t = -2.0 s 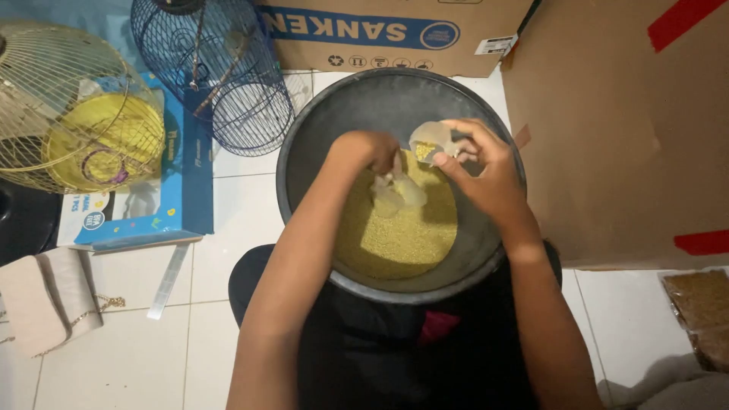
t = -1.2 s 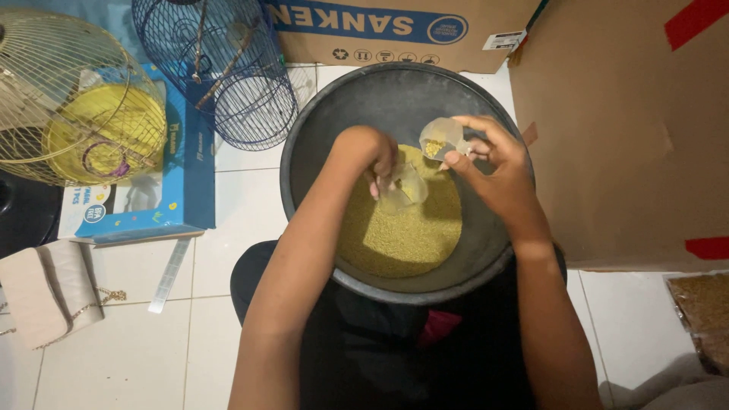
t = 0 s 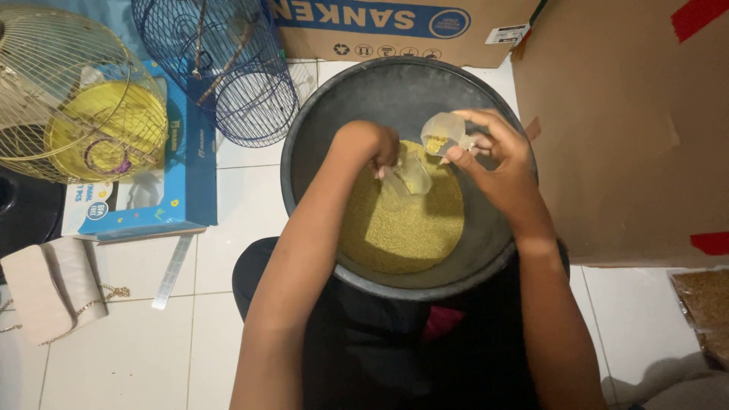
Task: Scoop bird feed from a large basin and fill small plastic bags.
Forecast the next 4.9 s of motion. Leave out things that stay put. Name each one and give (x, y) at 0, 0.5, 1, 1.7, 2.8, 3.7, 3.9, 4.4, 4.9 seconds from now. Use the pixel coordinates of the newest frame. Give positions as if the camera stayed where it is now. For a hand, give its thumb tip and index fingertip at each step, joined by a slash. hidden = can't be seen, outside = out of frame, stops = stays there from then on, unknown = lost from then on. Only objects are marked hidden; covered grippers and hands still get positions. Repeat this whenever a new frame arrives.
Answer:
left hand: (382, 180)/(379, 175) (380, 193)/(378, 190) (394, 178)/(392, 161) (389, 170)/(379, 175) (390, 171)/(384, 169) (391, 167)/(383, 168) (393, 166)/(383, 167) (392, 165)/(383, 166) (394, 163)/(388, 163)

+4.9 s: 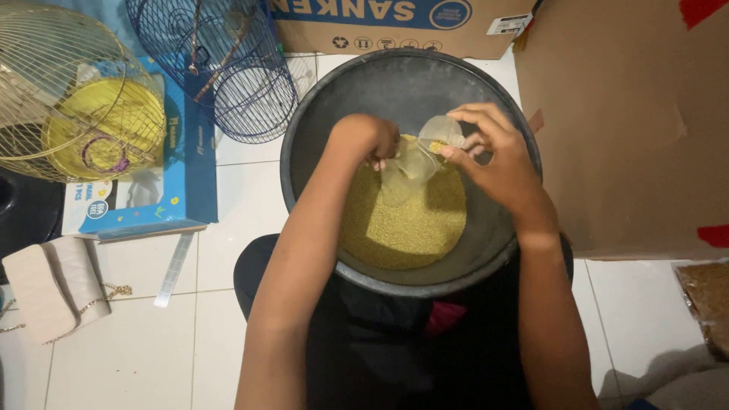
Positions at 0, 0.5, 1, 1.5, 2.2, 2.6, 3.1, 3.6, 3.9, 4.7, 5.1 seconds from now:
small translucent plastic scoop cup: (441, 136) (440, 134) (440, 133) (444, 129) (448, 129) (449, 132) (459, 121) (453, 124) (456, 137) (360, 227) (359, 237)
left hand: (394, 156)/(388, 157) (388, 165)/(385, 156) (392, 159)/(385, 157) (390, 161)/(386, 156) (392, 156)/(387, 157) (390, 155)/(391, 149) (391, 157)/(393, 149) (392, 155)/(392, 154) (389, 156)/(387, 154) (379, 171)/(384, 166) (384, 174)/(384, 172)
right hand: (444, 150)/(450, 115) (443, 149)/(452, 111) (445, 149)/(453, 112) (446, 144)/(456, 107) (451, 145)/(460, 107) (452, 148)/(460, 111) (459, 137)/(475, 99) (453, 147)/(467, 106) (451, 159)/(459, 122) (370, 223)/(375, 221) (363, 230)/(378, 223)

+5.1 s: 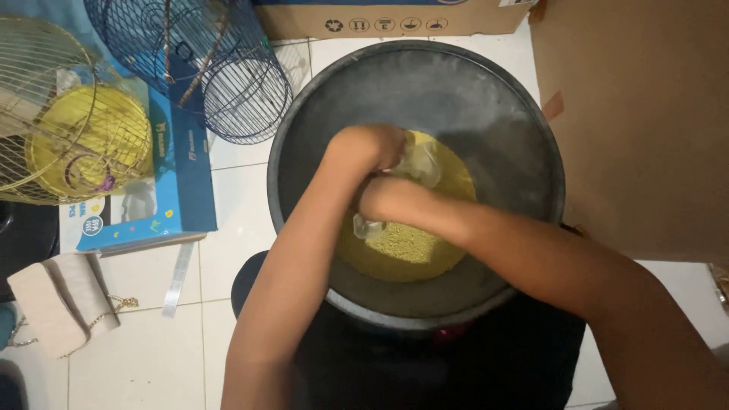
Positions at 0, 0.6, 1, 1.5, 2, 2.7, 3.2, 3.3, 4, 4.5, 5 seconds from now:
small translucent plastic scoop cup: (367, 225) (366, 226) (365, 228) (373, 235) (372, 236) (384, 232) (457, 127) (459, 119) (469, 97) (465, 88) (487, 73)
small clear plastic bag: (418, 164) (418, 168) (415, 169) (416, 168) (419, 167) (400, 148) (420, 159) (429, 163) (414, 156) (419, 154) (422, 162)
left hand: (390, 163)/(390, 160) (384, 167)/(387, 164) (381, 171)/(381, 171) (379, 172)/(379, 171) (383, 173)/(382, 171) (381, 161)/(377, 165) (395, 159)/(393, 156) (413, 156)/(414, 142) (403, 139)/(395, 135) (404, 146)/(407, 144) (421, 143)/(436, 142)
right hand: (371, 219)/(386, 211) (373, 230)/(387, 217) (377, 237)/(389, 220) (371, 236)/(387, 223) (374, 226)/(389, 216) (395, 229)/(396, 220) (471, 129)/(461, 129) (468, 123)/(462, 121) (477, 99)/(479, 83) (473, 98)/(485, 61) (497, 82)/(508, 45)

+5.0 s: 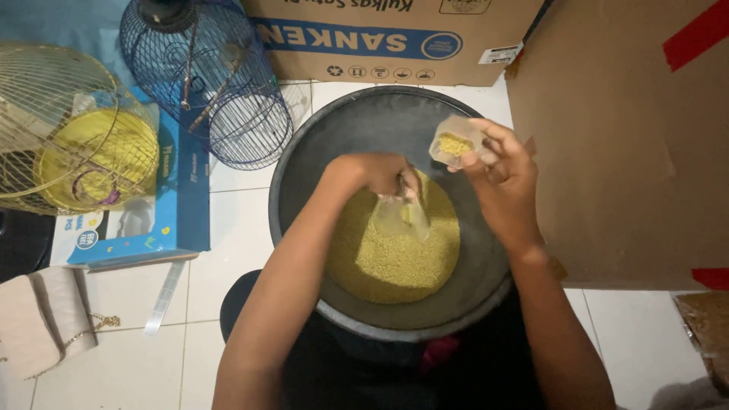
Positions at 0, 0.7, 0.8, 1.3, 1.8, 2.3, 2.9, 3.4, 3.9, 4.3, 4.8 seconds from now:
small translucent plastic scoop cup: (456, 142) (448, 147) (448, 147) (444, 148) (450, 146) (442, 152) (439, 153) (446, 149) stops
small clear plastic bag: (401, 214) (400, 205) (401, 204) (404, 199) (403, 203) (397, 208) stops
left hand: (400, 197)/(415, 195) (381, 206)/(392, 177) (377, 209)/(390, 189) (385, 215)/(388, 189) (396, 193)/(398, 175) (378, 203)/(383, 186) (391, 202)/(389, 191) (380, 198)/(376, 191) stops
right hand: (465, 152)/(475, 119) (452, 161)/(465, 124) (456, 162)/(468, 125) (447, 164)/(462, 123) (455, 165)/(471, 125) (446, 169)/(460, 129) (446, 170)/(458, 130) (450, 165)/(464, 125) (454, 166)/(464, 126) (448, 161)/(460, 123) (455, 164)/(465, 128)

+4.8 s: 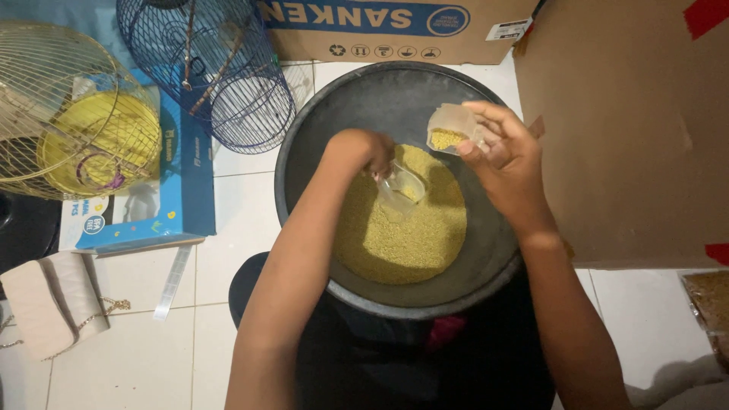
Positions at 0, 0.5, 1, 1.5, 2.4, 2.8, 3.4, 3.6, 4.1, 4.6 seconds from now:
right hand: (459, 142)/(470, 104) (450, 144)/(466, 103) (457, 143)/(472, 98) (458, 144)/(477, 94) (447, 144)/(453, 111) (453, 142)/(460, 108) (466, 135)/(476, 101) (468, 135)/(477, 102) (458, 143)/(467, 108) (454, 143)/(466, 102)

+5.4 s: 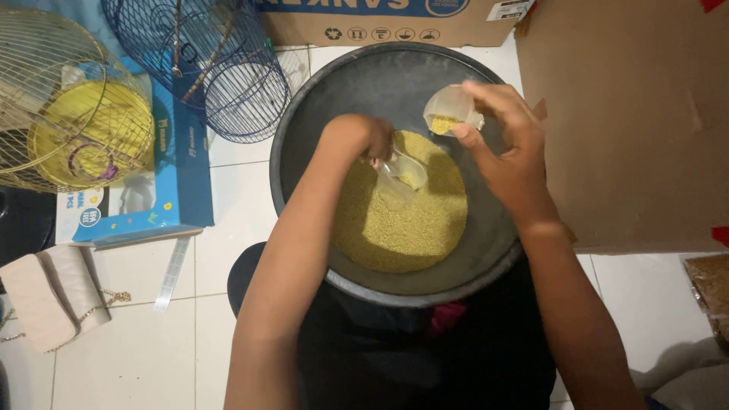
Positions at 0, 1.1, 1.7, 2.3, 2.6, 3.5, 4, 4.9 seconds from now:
small translucent plastic scoop cup: (451, 110) (452, 110) (457, 106) (439, 119) (439, 117) (446, 115) stops
left hand: (383, 163)/(377, 165) (384, 162)/(376, 167) (382, 160)/(389, 146) (381, 154)/(378, 155) (380, 155)/(388, 145) (424, 155)/(401, 136) (401, 170)/(391, 168) (393, 167)/(387, 169)
right hand: (454, 124)/(463, 84) (455, 124)/(469, 78) (460, 120)/(484, 66) (438, 132)/(445, 95) (441, 125)/(448, 92) (445, 126)/(455, 90) stops

